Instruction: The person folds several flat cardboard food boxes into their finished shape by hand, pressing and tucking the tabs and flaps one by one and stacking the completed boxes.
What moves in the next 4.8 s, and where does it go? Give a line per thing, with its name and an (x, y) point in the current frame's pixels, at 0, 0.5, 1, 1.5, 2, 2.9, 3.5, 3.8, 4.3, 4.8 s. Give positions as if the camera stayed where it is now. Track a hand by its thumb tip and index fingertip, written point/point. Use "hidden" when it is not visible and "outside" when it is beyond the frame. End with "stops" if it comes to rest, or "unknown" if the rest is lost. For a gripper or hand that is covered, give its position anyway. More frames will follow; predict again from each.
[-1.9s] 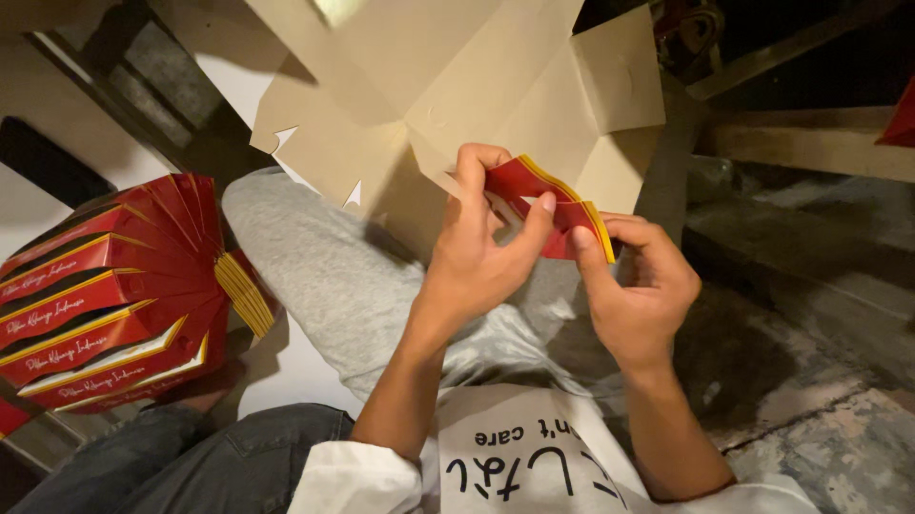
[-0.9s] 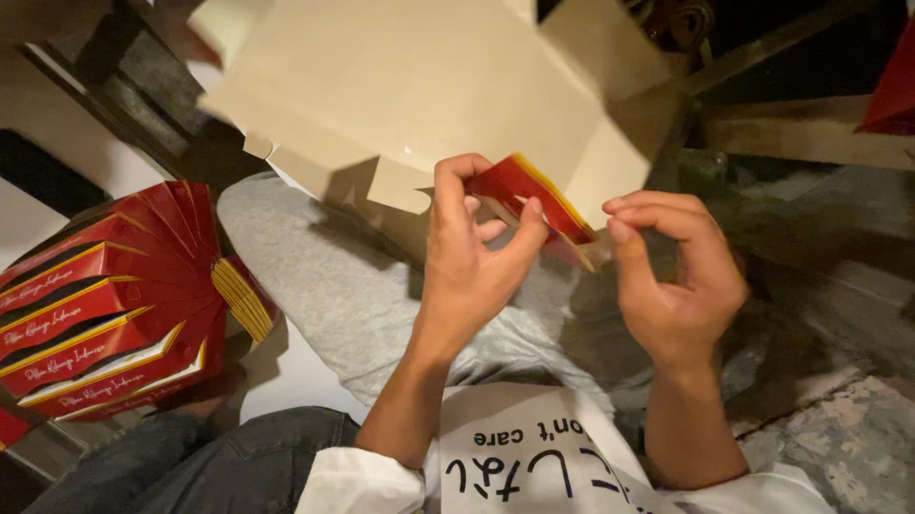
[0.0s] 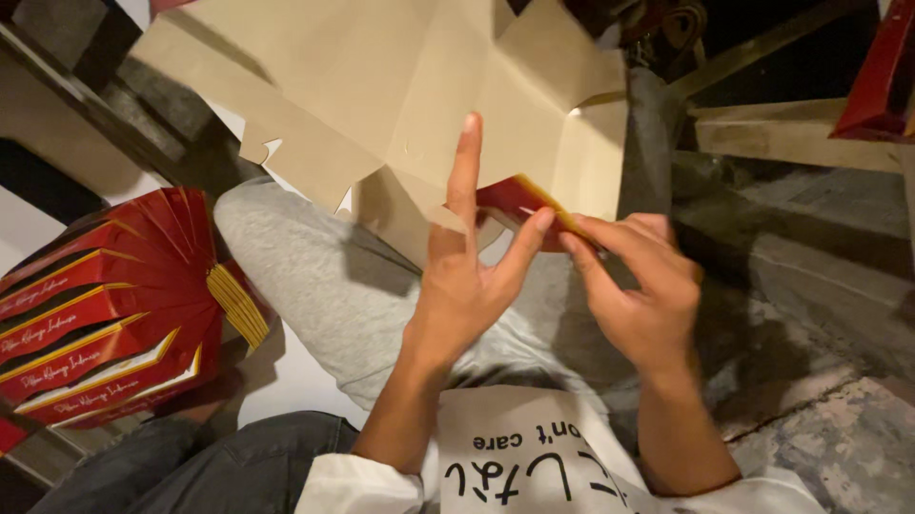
red and white Sabana cardboard food box: (465, 107) (461, 120) (530, 163) (549, 156) (555, 172) (601, 147) (627, 159) (628, 165) (605, 162) (604, 169)
left hand: (551, 227)/(476, 127) (485, 226)/(418, 165) (457, 252)/(440, 191) (464, 242)/(415, 190) (480, 248)/(436, 184) (519, 246)/(478, 177) (524, 232)/(492, 191) (525, 228)/(497, 193) (521, 225)/(490, 199) (541, 228)/(512, 209)
right hand: (568, 235)/(584, 215) (484, 278)/(484, 230) (548, 153)/(555, 135) (546, 207)/(576, 177) (571, 213)/(598, 156) (587, 194)/(622, 145) (605, 202)/(644, 170) (591, 210)/(627, 164) (594, 203)/(606, 138) (582, 209)/(588, 181)

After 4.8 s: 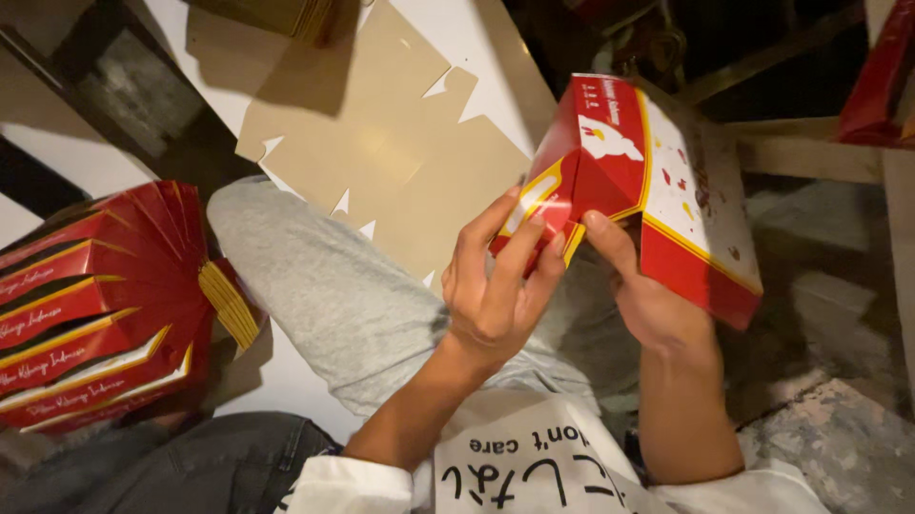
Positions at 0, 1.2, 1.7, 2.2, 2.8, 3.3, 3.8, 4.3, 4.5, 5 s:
red and white Sabana cardboard food box: (622, 178) (507, 126) (589, 174) (552, 146) (554, 148) (579, 151) (597, 181) (608, 179) (619, 163) (628, 167)
left hand: (559, 232)/(535, 212) (405, 183)/(402, 167) (551, 291)/(546, 239) (499, 196)/(496, 157) (533, 239)/(509, 179) (574, 248)/(534, 205) (569, 251)/(568, 223) (600, 256)/(583, 226) (608, 256)/(585, 216) (608, 250)/(576, 204)
right hand: (597, 217)/(602, 191) (647, 236)/(685, 144) (702, 196)/(724, 167) (685, 227)/(709, 182) (682, 197)/(715, 173) (673, 242)/(752, 183) (695, 245)/(793, 223) (717, 244)/(792, 212) (703, 233)/(768, 201) (717, 221)/(672, 165)

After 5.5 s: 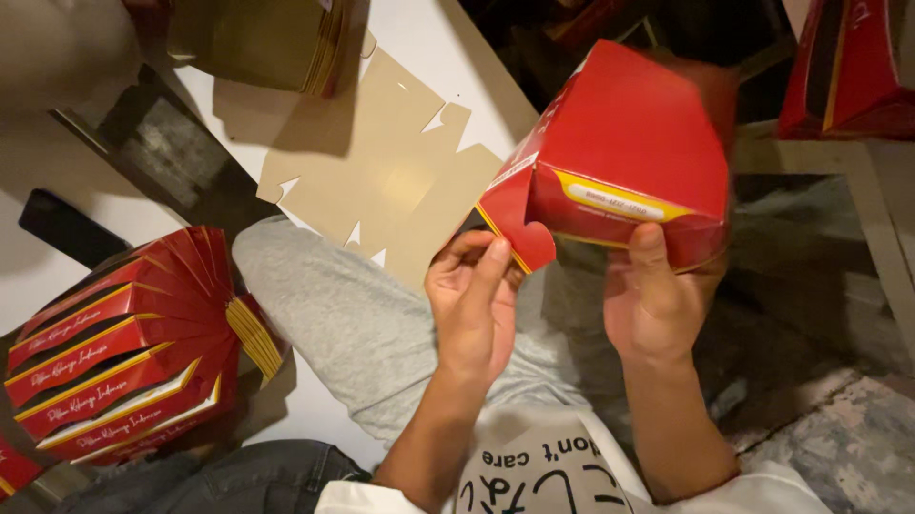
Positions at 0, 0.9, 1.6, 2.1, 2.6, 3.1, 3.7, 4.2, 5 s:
red and white Sabana cardboard food box: (608, 164) (565, 156) (543, 148) (570, 149) (549, 145) (565, 143) (541, 120) (533, 126) (551, 211)
left hand: (497, 246)/(493, 235) (524, 237)/(499, 215) (527, 220)/(500, 195) (534, 219)/(514, 204) (541, 213)/(520, 187) (535, 218)/(515, 185) (517, 192)/(500, 175) (510, 185)/(500, 173) (529, 265)/(557, 229)
right hand: (646, 232)/(662, 181) (632, 204)/(616, 166) (631, 175)/(586, 145) (637, 181)/(619, 152) (634, 174)/(607, 135) (676, 152)/(642, 116) (601, 179)/(565, 143) (610, 173)/(572, 142) (548, 259)/(546, 219)

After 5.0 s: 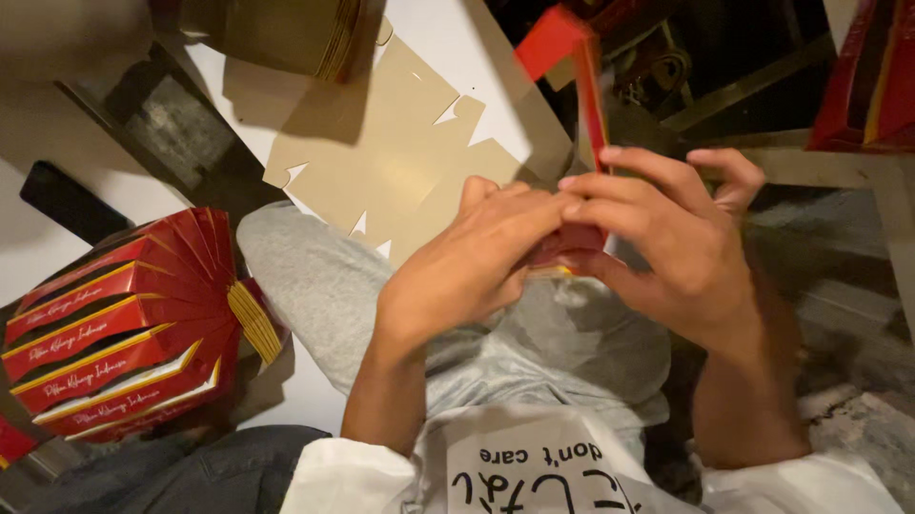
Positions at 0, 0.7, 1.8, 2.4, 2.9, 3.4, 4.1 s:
red and white Sabana cardboard food box: (572, 200) (561, 186) (562, 192) (555, 205) (508, 201) (495, 143) (507, 177)
left hand: (546, 255)/(577, 219) (520, 201)/(470, 144) (550, 197)/(509, 143) (518, 229)/(491, 181) (531, 253)/(526, 185) (467, 177)/(455, 159) (480, 204)/(450, 171)
right hand: (566, 250)/(568, 208) (569, 241)/(585, 229) (572, 243)/(582, 232) (569, 254)/(577, 242) (552, 212)/(530, 201) (517, 299)/(540, 248) (585, 240)/(623, 199)

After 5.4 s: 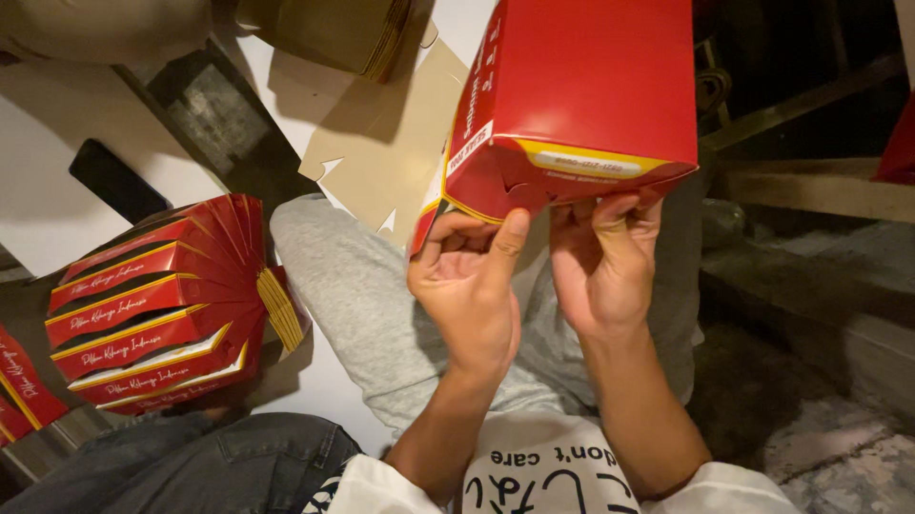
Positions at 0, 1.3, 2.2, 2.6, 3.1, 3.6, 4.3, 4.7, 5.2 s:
red and white Sabana cardboard food box: (565, 114) (578, 90) (456, 186) (511, 187) (532, 173) (549, 160) (556, 163) (558, 158) (561, 165)
left hand: (515, 222)/(482, 215) (513, 149)/(510, 130) (522, 185)/(514, 179) (491, 260)/(482, 240) (459, 229)/(453, 203) (475, 215)/(472, 202) (481, 215)/(479, 202) (491, 218)/(483, 202) (499, 246)/(489, 230)
right hand: (617, 204)/(623, 175) (591, 181)/(582, 157) (540, 258)/(576, 189) (559, 220)/(567, 186) (508, 247)/(511, 215) (514, 213)/(517, 211) (529, 212)/(537, 207) (543, 216)/(551, 213) (576, 246)/(582, 237)

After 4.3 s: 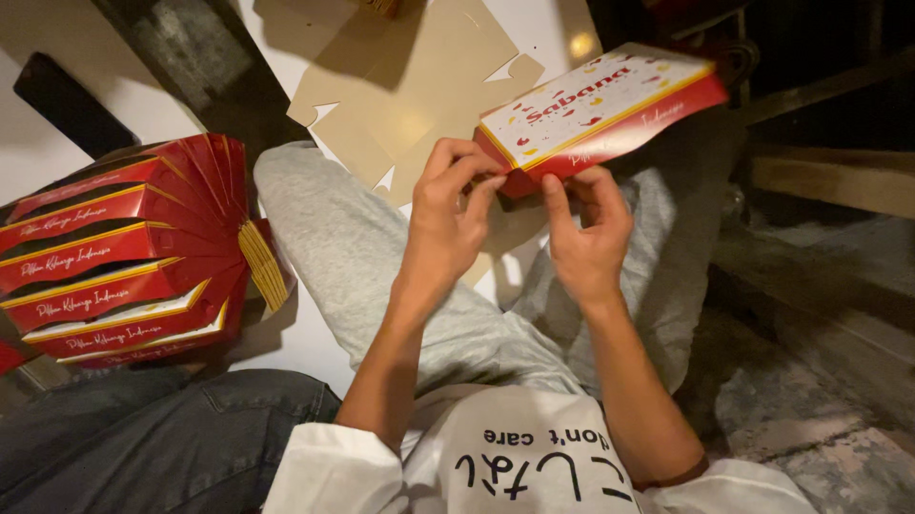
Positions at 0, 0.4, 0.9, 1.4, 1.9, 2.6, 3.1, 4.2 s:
red and white Sabana cardboard food box: (586, 128) (593, 123) (598, 131) (621, 108) (613, 78) (589, 200) (546, 221) (610, 268)
left hand: (497, 180)/(497, 165) (511, 185)/(506, 166) (519, 218)/(513, 200) (518, 214)/(512, 204) (515, 185)/(497, 144) (481, 265)/(478, 243) (486, 293)/(482, 275) (527, 341)/(525, 320)
right hand: (548, 181)/(558, 177) (566, 188)/(575, 185) (599, 224)/(605, 214) (589, 232)/(599, 210) (583, 217)/(593, 191) (500, 267)/(499, 256) (544, 282)/(536, 270) (556, 322)/(555, 299)

